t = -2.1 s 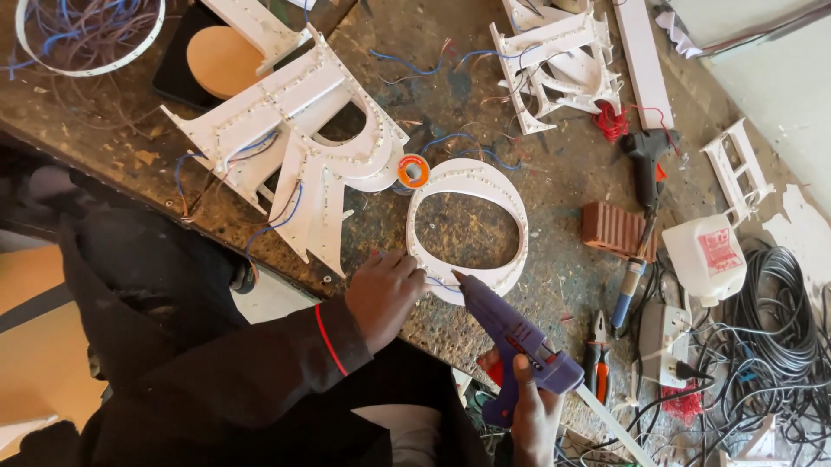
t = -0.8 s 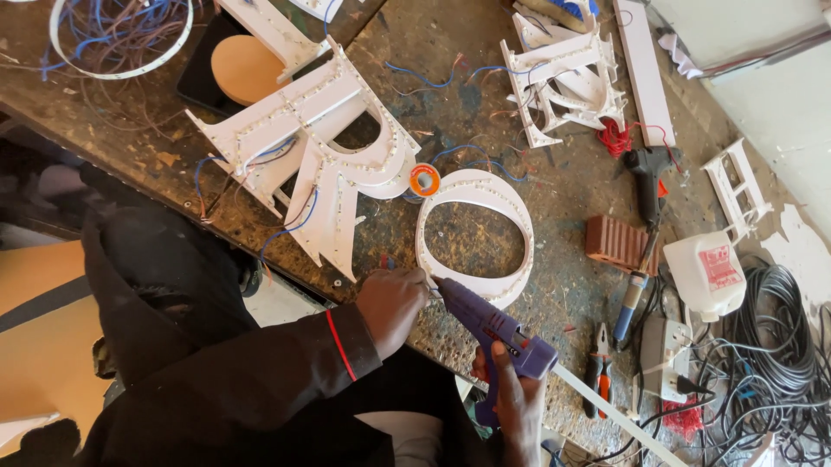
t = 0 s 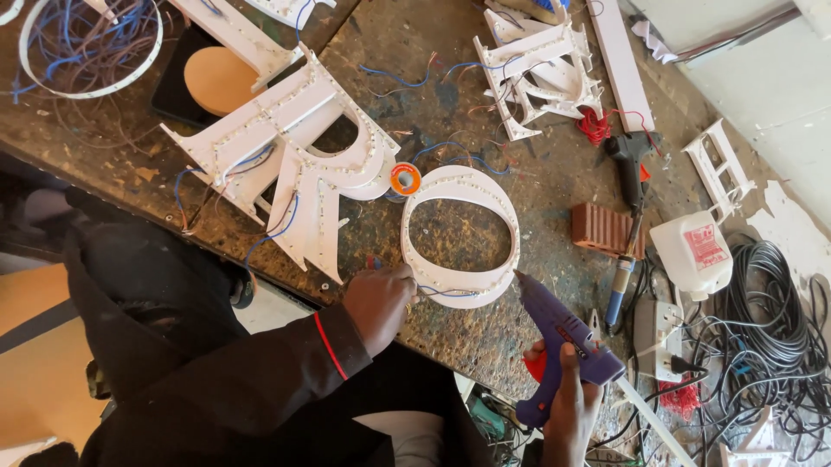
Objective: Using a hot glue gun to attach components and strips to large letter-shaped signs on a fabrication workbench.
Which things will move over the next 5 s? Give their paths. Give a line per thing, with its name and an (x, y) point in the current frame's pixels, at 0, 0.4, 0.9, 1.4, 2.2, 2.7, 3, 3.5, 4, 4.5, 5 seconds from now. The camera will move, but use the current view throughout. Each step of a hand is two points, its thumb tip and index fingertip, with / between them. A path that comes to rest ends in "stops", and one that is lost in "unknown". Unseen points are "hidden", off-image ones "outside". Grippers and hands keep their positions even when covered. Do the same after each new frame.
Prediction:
purple hot glue gun: (562, 335) (552, 338) (553, 333) (574, 335) (579, 259) (556, 251) (554, 253) (552, 266) (540, 274) (535, 290) (507, 288)
white letter O: (460, 236) (460, 236) (460, 236) (460, 236) (460, 236) (460, 236) (460, 236) (460, 236) (463, 244) (484, 259) (486, 261)
left hand: (411, 299)/(405, 304) (406, 299)/(404, 307) (406, 297)/(404, 306) (401, 300)/(403, 306) (451, 330)/(435, 321) (430, 318)/(433, 309) (436, 319)/(430, 311) (400, 268)/(414, 265) (397, 272)/(398, 216) (417, 304)/(423, 251) (417, 310)/(419, 239)
right hand: (568, 346)/(558, 337) (556, 346)/(549, 336) (557, 342)/(549, 331) (585, 347)/(577, 328) (594, 272)/(579, 267) (556, 258)/(543, 265) (556, 260)/(535, 279) (566, 279)/(548, 266) (552, 286)/(533, 273) (544, 306)/(540, 291) (507, 300)/(499, 288)

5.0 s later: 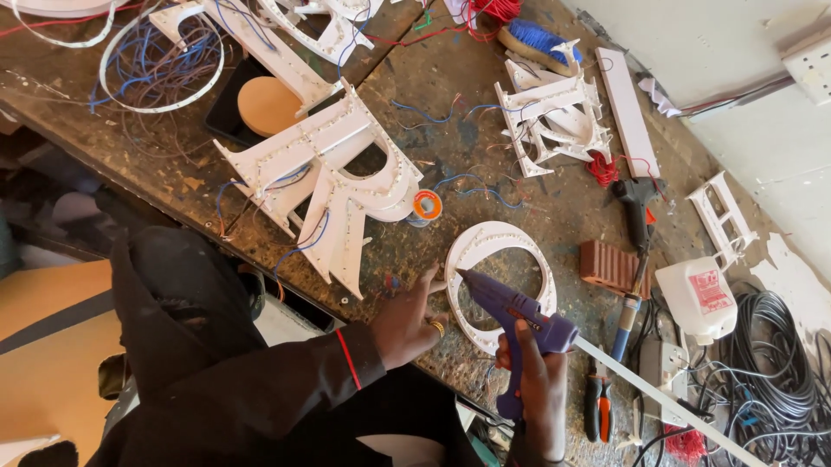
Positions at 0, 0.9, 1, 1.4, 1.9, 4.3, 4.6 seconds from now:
purple hot glue gun: (519, 314) (517, 332) (517, 333) (515, 326) (545, 298) hidden hidden
left hand: (432, 328)/(438, 261) (436, 326)/(436, 262) (444, 323)/(437, 262) (434, 327)/(436, 263) (443, 321)/(436, 264) outside (573, 464)/(597, 466)
right hand: (520, 325)/(512, 313) (521, 343)/(511, 344) (519, 345)/(508, 352) (519, 336)/(510, 338) (547, 314)/(541, 298) unknown

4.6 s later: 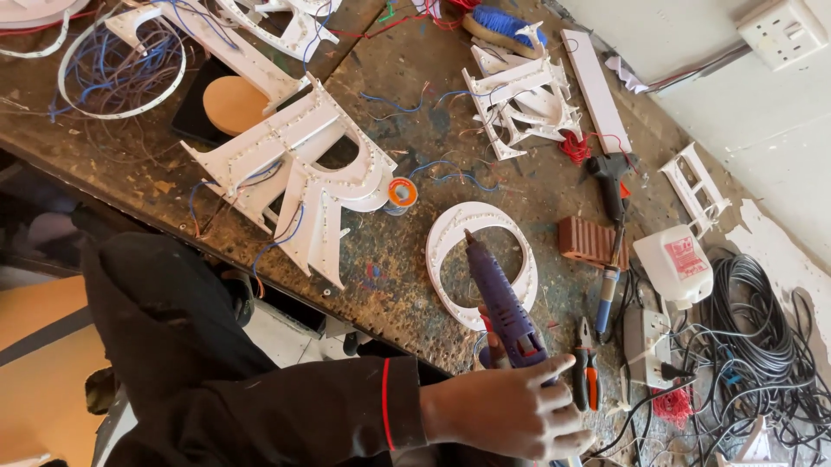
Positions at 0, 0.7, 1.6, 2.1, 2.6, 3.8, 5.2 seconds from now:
purple hot glue gun: hidden (522, 259) (518, 253) (521, 260) (534, 254) (541, 252) (587, 280)
left hand: (560, 429)/(582, 428) (532, 428)/(523, 407) (518, 399)/(503, 405) (509, 403)/(500, 397) (500, 401)/(503, 390) (491, 397)/(490, 389) (487, 409)/(494, 386)

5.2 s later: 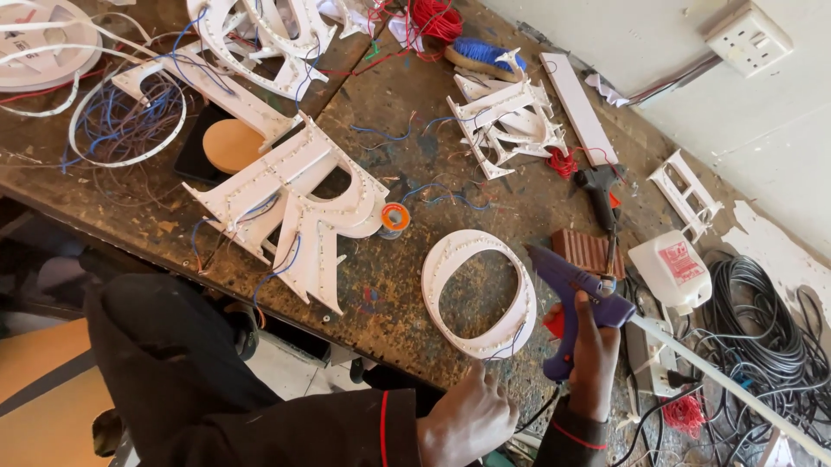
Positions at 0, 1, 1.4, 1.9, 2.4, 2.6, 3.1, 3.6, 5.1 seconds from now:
purple hot glue gun: (579, 289) (589, 327) (588, 356) (589, 353) (602, 357) (589, 355) (591, 354) (622, 363) (539, 340)
white letter O: (478, 293) (478, 293) (479, 295) (481, 295) (476, 295) (476, 295) (476, 294) (487, 288) (230, 11)
left hand: (491, 425)/(497, 402) (464, 339)/(469, 323) (430, 289)/(434, 291) (429, 294)/(435, 292) (448, 347)/(448, 340) (449, 346)/(449, 339) (450, 332)/(445, 339) (468, 334)/(469, 327) (456, 96)/(439, 107)
right hand: (579, 296)/(574, 292) (589, 331)/(579, 331) (586, 365)/(586, 359) (588, 362)/(579, 358) (602, 363)/(596, 361) (586, 361)/(583, 363) (586, 358)/(586, 361) (634, 384)/(601, 372) (540, 359)/(520, 344)

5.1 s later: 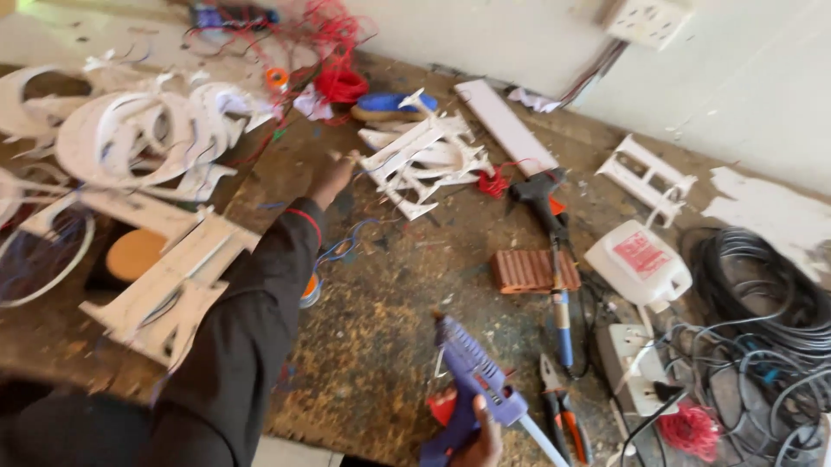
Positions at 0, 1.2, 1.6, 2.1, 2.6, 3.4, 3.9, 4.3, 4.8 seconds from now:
purple hot glue gun: (478, 379) (489, 387) (481, 374) (436, 366) (425, 360) stops
white serif letter E: (400, 149) (398, 311) (406, 295) (394, 272) (405, 273) stops
left hand: (356, 150)/(346, 164) (353, 342)/(360, 317) (386, 321)/(397, 295) (360, 297)/(382, 277) (365, 300)/(385, 283) stops
right hand: (480, 401)/(461, 387) (488, 419)/(466, 401) (482, 406)/(470, 381) (434, 391)/(439, 370) (429, 379)/(434, 362) (423, 377)/(429, 361) (426, 381)/(430, 368) (425, 381)/(427, 370) (430, 381)/(430, 375)

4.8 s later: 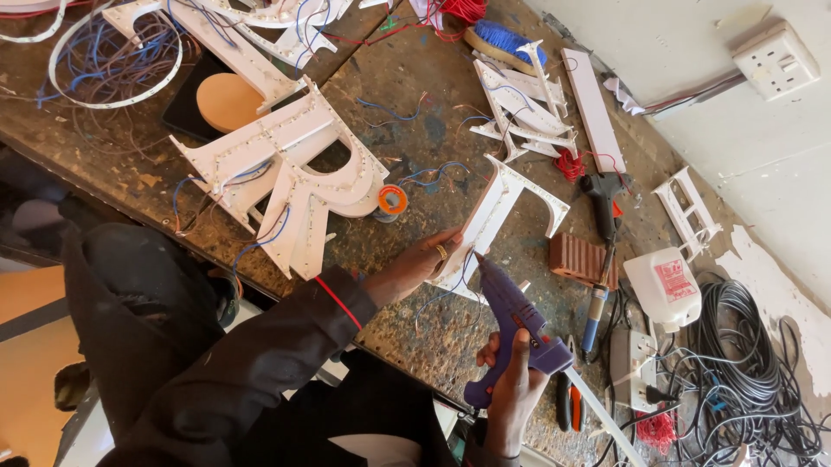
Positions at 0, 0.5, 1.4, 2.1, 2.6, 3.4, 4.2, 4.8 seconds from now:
purple hot glue gun: (515, 314) (512, 315) (495, 334) (494, 332) (530, 343) (498, 346) (543, 352) (535, 348)
white serif letter E: (486, 223) (486, 227) (477, 216) (478, 217) (473, 215) stops
right hand: (522, 333)/(509, 326) (518, 332)/(509, 318) (497, 351)/(483, 345) (497, 350)/(481, 353) (543, 375)/(530, 346) (501, 361)/(489, 358) (554, 374)/(547, 352) (538, 357)/(526, 349)

